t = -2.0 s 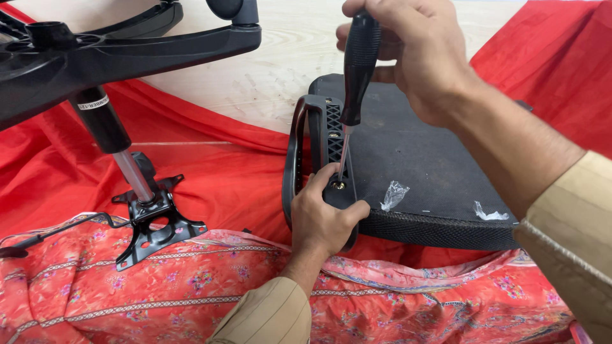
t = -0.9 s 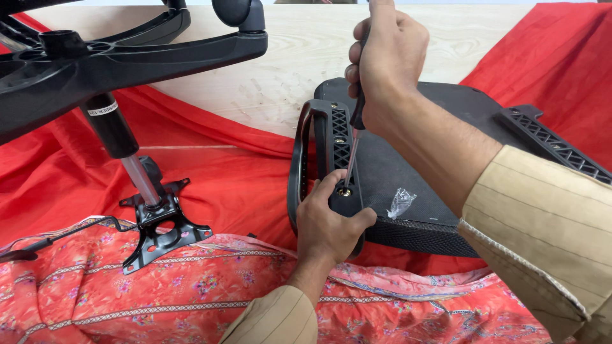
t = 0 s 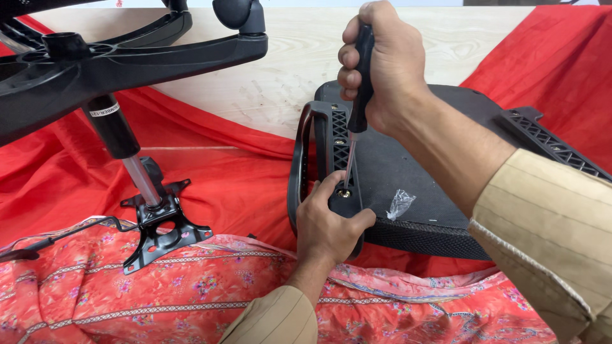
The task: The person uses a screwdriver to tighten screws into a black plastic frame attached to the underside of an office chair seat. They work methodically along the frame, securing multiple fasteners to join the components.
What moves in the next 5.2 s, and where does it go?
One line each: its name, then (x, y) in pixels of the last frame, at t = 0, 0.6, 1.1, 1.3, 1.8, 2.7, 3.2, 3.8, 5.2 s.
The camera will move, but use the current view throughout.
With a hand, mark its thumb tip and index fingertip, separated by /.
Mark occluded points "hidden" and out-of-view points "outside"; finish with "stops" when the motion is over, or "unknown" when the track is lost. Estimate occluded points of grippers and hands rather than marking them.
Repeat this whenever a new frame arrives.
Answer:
right hand: (365, 14)/(352, 38) (374, 34)/(347, 13) (357, 53)/(376, 27) (344, 45)/(374, 25) (370, 47)/(339, 13) (363, 60)/(353, 19) (345, 68)/(364, 20) (358, 40)/(334, 17) (354, 63)/(356, 16)

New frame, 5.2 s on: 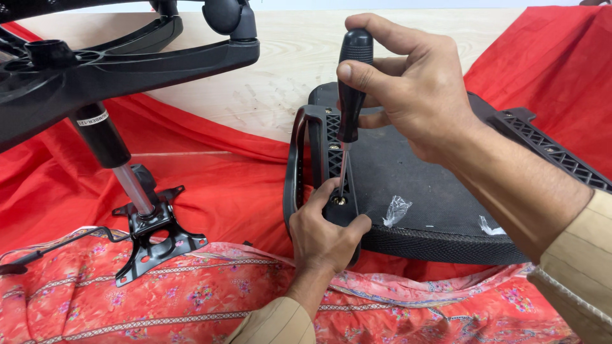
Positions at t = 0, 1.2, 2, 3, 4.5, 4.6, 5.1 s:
black-handled screwdriver: (350, 113) (356, 80) (345, 79) (337, 79) (346, 79) (343, 81) (336, 81)
left hand: (362, 218)/(338, 181) (326, 168)/(298, 143) (331, 155)/(317, 133) (341, 157)/(312, 141) stops
right hand: (344, 67)/(344, 19) (365, 41)/(369, 9) (337, 44)/(353, 7) (320, 40)/(334, 12) (337, 8)/(336, 26) (347, 10)/(334, 19) (325, 15)/(320, 25)

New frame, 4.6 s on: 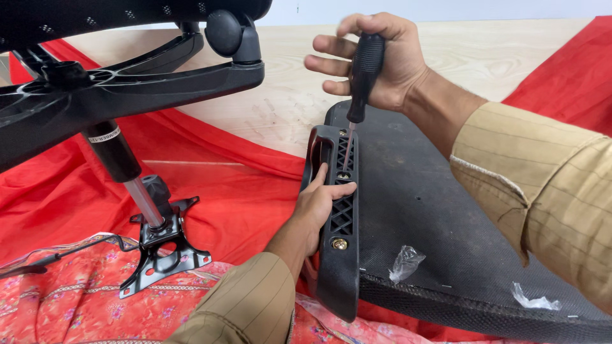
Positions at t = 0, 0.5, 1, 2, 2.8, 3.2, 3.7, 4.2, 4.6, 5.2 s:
black-handled screwdriver: (359, 103) (351, 103) (353, 104) (594, 133) outside (584, 208) (583, 202) (586, 199) (566, 186) (578, 84)
left hand: (352, 187)/(325, 165) (353, 189)/(325, 168) (353, 192)/(324, 172) (343, 183)/(319, 168) outside outside/(592, 160) outside/(578, 158) outside/(580, 154) (594, 185)/(555, 152) (605, 82)/(573, 62)
right hand: (365, 23)/(349, 34) (339, 30)/(334, 41) (349, 28)/(343, 31) (527, 46)/(526, 65) outside/(593, 131) outside outside/(594, 206) (610, 186)/(586, 204) (609, 184)/(582, 203) outside/(586, 202)

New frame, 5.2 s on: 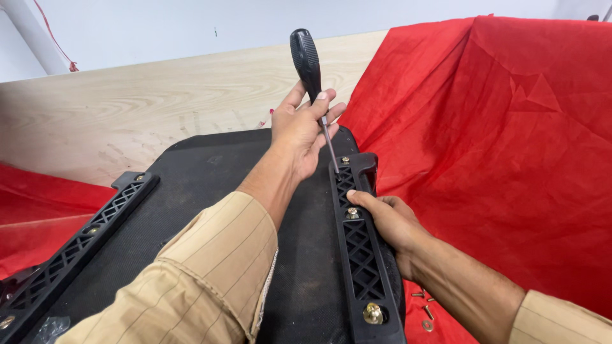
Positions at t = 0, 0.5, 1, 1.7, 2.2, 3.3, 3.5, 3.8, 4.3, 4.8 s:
black-handled screwdriver: (316, 97) (313, 91) (322, 89) (330, 87) (325, 91) (329, 92) (328, 92) (328, 94) (331, 93) (324, 95)
left hand: (326, 95)/(313, 76) (322, 89)/(308, 70) (331, 85)/(317, 64) (335, 92)/(312, 14) (329, 62)/(306, 20) (345, 40)/(325, 20) (341, 44)/(328, 17) (330, 48)/(328, 22) (336, 40)/(331, 17) (335, 42)/(320, 29)
right hand: (350, 191)/(359, 209) (346, 195)/(354, 212) (346, 194)/(354, 208) (345, 197)/(351, 212) (345, 200)/(353, 216) (339, 187)/(325, 216) (339, 188)/(325, 213) (340, 185)/(327, 211) (346, 180)/(333, 214) (340, 181)/(328, 214)

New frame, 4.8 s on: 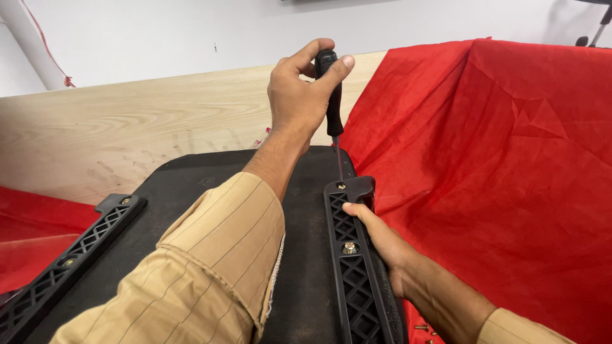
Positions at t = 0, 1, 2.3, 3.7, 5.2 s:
left hand: (349, 63)/(333, 49) (347, 55)/(344, 45) (356, 53)/(345, 50) (346, 53)/(342, 44) (331, 78)/(328, 89)

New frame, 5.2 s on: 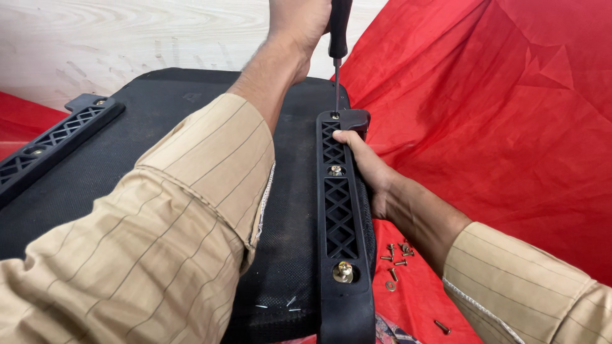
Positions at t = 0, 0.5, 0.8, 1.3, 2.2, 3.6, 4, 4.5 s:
black-handled screwdriver: (338, 43) (336, 43) (337, 40) (340, 40) (349, 32) (359, 32) (362, 32) (356, 31)
left hand: outside/(334, 5) outside/(330, 3) outside outside outside outside outside outside
right hand: (336, 131)/(323, 166) (337, 133)/(321, 167) (336, 133)/(322, 167) (337, 133)/(322, 168) (338, 134)/(322, 169) (347, 136)/(328, 169) stops

